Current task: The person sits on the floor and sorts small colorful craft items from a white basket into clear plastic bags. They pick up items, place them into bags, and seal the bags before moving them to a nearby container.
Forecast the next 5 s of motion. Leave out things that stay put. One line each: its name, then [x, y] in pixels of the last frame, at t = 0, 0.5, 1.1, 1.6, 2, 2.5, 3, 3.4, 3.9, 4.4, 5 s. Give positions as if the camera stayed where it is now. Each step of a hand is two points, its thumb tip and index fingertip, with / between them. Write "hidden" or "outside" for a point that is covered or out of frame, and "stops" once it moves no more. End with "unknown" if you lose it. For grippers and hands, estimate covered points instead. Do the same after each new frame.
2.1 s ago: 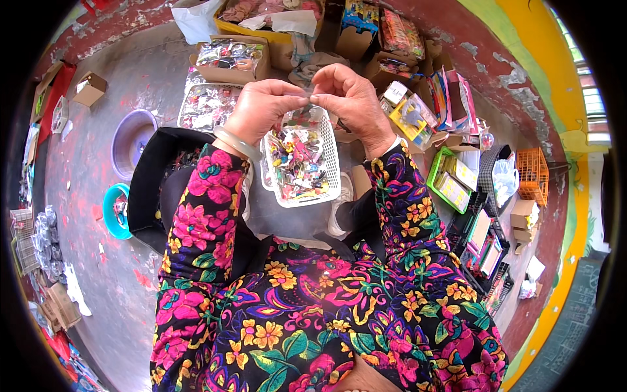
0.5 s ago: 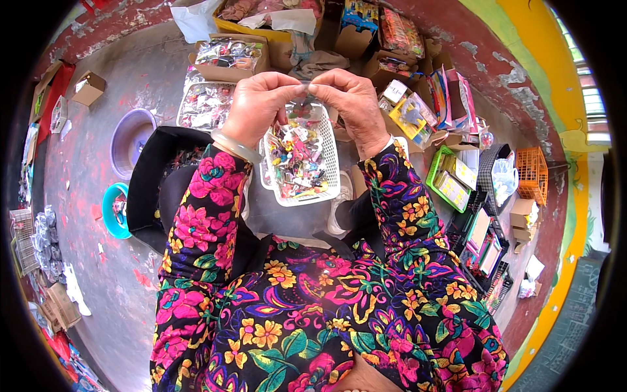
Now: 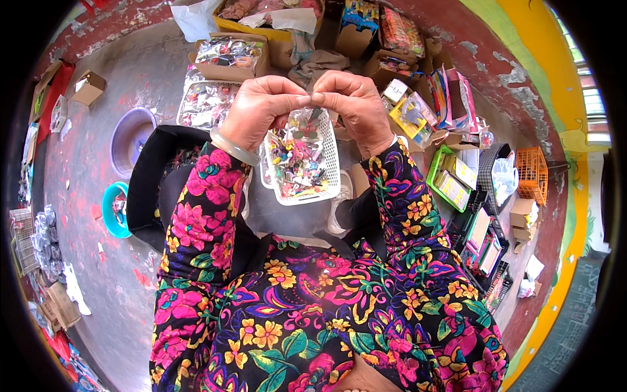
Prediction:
clear zip bag with green cherry ornament: [308, 113] [308, 103] [305, 110] [308, 97] [305, 100] [303, 104] [306, 104] [308, 111] [301, 98] [302, 101] [295, 108]
left hand: [301, 95]/[302, 94] [300, 87]/[302, 84] [302, 97]/[304, 92] [290, 79]/[297, 81] [290, 80]/[296, 84] [292, 81]/[297, 83] [298, 86]/[302, 83] [305, 95]/[308, 91] [289, 78]/[294, 77] [289, 79]/[293, 74] [283, 77]/[292, 83]
right hand: [315, 96]/[314, 96] [321, 87]/[318, 84] [312, 91]/[316, 96] [335, 65]/[322, 76] [323, 77]/[319, 85] [318, 77]/[319, 88] [316, 87]/[316, 89] [318, 97]/[318, 97] [317, 81]/[309, 85] [315, 96]/[314, 100] [309, 102]/[307, 102]

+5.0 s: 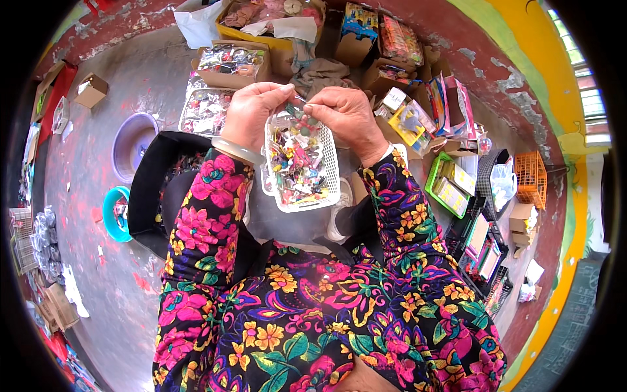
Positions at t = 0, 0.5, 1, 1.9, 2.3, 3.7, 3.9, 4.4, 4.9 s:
clear zip bag with green cherry ornament: [297, 116] [308, 87] [313, 111] [312, 114] [313, 109] [312, 118] [240, 96] hidden hidden
left hand: [286, 85]/[294, 91] [283, 81]/[292, 81] [301, 99]/[306, 98] [303, 100]/[308, 98] [301, 97]/[306, 94] [299, 95]/[303, 97] [220, 86]/[228, 83] [159, 221]/[161, 220] [193, 213]/[198, 213]
right hand: [311, 110]/[309, 110] [330, 88]/[324, 90] [326, 96]/[322, 94] [323, 100]/[320, 99] [327, 95]/[324, 94] [330, 92]/[325, 89] [346, 98]/[339, 90] [340, 118]/[334, 118] [336, 123]/[331, 124]

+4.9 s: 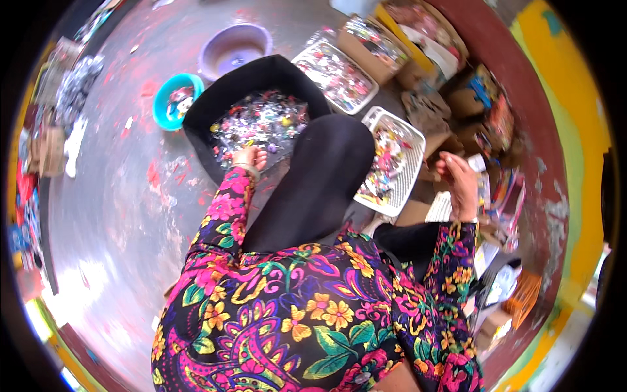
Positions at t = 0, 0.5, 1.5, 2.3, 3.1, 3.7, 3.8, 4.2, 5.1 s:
small clear zip bag: hidden hidden hidden hidden hidden [437, 227] [451, 224] [477, 144] [444, 141]
left hand: [255, 146]/[259, 148] [358, 29]/[359, 52] [411, 89]/[401, 100] [412, 93]/[400, 105] [410, 99]/[398, 110] [411, 102]/[399, 113] [411, 103]/[400, 115] [450, 114]/[448, 111] [443, 126]/[442, 128]
right hand: [449, 157]/[443, 155] [476, 168]/[467, 163] [417, 231]/[421, 237] [428, 227]/[427, 226] [427, 225]/[429, 228] [434, 218]/[432, 221] [447, 217]/[446, 219] [486, 161]/[479, 156] [456, 144]/[451, 142]

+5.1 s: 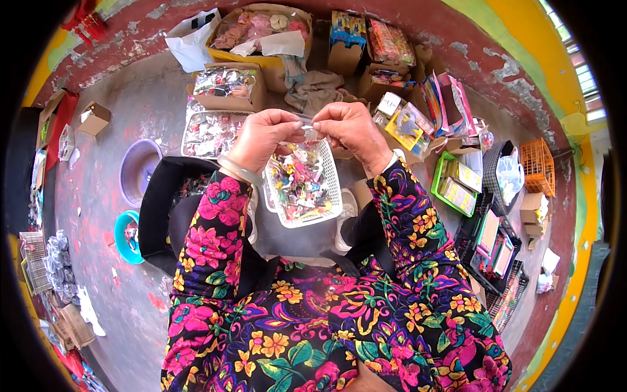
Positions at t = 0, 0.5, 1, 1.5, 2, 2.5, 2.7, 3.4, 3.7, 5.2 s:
small clear zip bag: [306, 131] [308, 142] [311, 139] [305, 142] [293, 128] [301, 124] [299, 125] [295, 123] stops
left hand: [294, 120]/[298, 121] [301, 131]/[306, 134] [298, 130]/[303, 130] [298, 135]/[302, 132] [291, 126]/[291, 112] [297, 128]/[301, 130] [296, 130]/[299, 132] [292, 128]/[294, 132] [291, 127]/[294, 132] [286, 126]/[281, 122]
right hand: [318, 124]/[314, 125] [318, 131]/[315, 134] [315, 130]/[310, 134] [313, 139]/[310, 141] [308, 132]/[308, 137] [307, 132]/[308, 131] [306, 134]/[306, 132] [302, 130]/[309, 131] [308, 121]/[315, 122] [299, 128]/[297, 120]

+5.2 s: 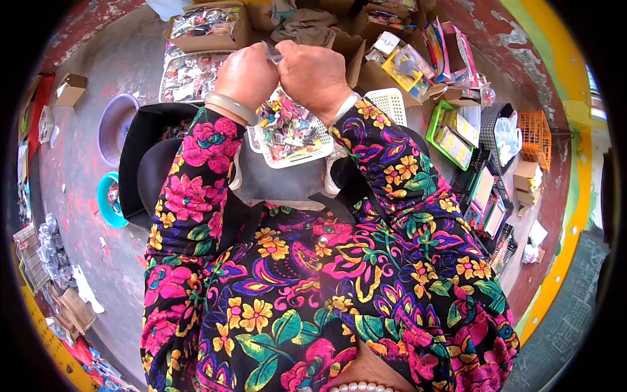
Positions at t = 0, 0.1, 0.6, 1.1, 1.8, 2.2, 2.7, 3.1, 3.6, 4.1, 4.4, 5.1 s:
small clear zip bag: [274, 57] [272, 49] [269, 41] [272, 41] [266, 36] [189, 22] [230, 21] [235, 20] [243, 20] [247, 21] [250, 23] [254, 45]
left hand: [269, 58]/[263, 55] [272, 56]/[267, 56] [268, 57]/[261, 59] [265, 59]/[253, 59] [250, 36]/[251, 27] [176, 26]/[184, 16] [209, 24]/[218, 15] [214, 21]/[224, 12] [223, 21]/[230, 13] [229, 21]/[237, 13] [231, 23]/[239, 15] [242, 39]/[246, 42]
right hand: [283, 59]/[282, 51] [283, 54]/[280, 45] [279, 57]/[282, 41] [275, 56]/[282, 53] [285, 39]/[286, 36] [306, 66]/[303, 66] [308, 110]/[309, 104] [302, 121]/[299, 117] [293, 122]/[297, 120] [291, 121]/[299, 110] [293, 117]/[298, 118] [327, 17]/[320, 17]

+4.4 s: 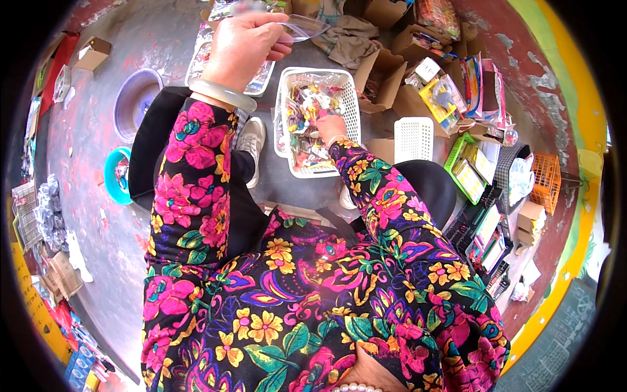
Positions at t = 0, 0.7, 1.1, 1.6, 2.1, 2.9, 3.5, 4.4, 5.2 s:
small clear zip bag: [299, 28] [296, 50] [316, 55] [318, 62] [324, 79] [338, 69] [339, 66] [329, 56] [337, 62]
white ornament hair clip: hidden [345, 33] [317, 49] [321, 58] [324, 80] [335, 77] [334, 72] [326, 66] [329, 69]
left hand: [281, 25]/[289, 18] [286, 42]/[289, 45] [304, 53]/[308, 61] [304, 53]/[305, 62] [313, 65]/[310, 80] [335, 68]/[334, 71] [333, 54]/[338, 63] [327, 43]/[336, 49] [334, 51]/[344, 52]
right hand: [315, 125]/[320, 126] [372, 37]/[365, 36] [348, 54]/[342, 48] [350, 58]/[347, 55] [335, 67]/[332, 66] [358, 55]/[354, 55] [363, 55]/[361, 50] [353, 59]/[354, 47] [363, 66]/[356, 58]

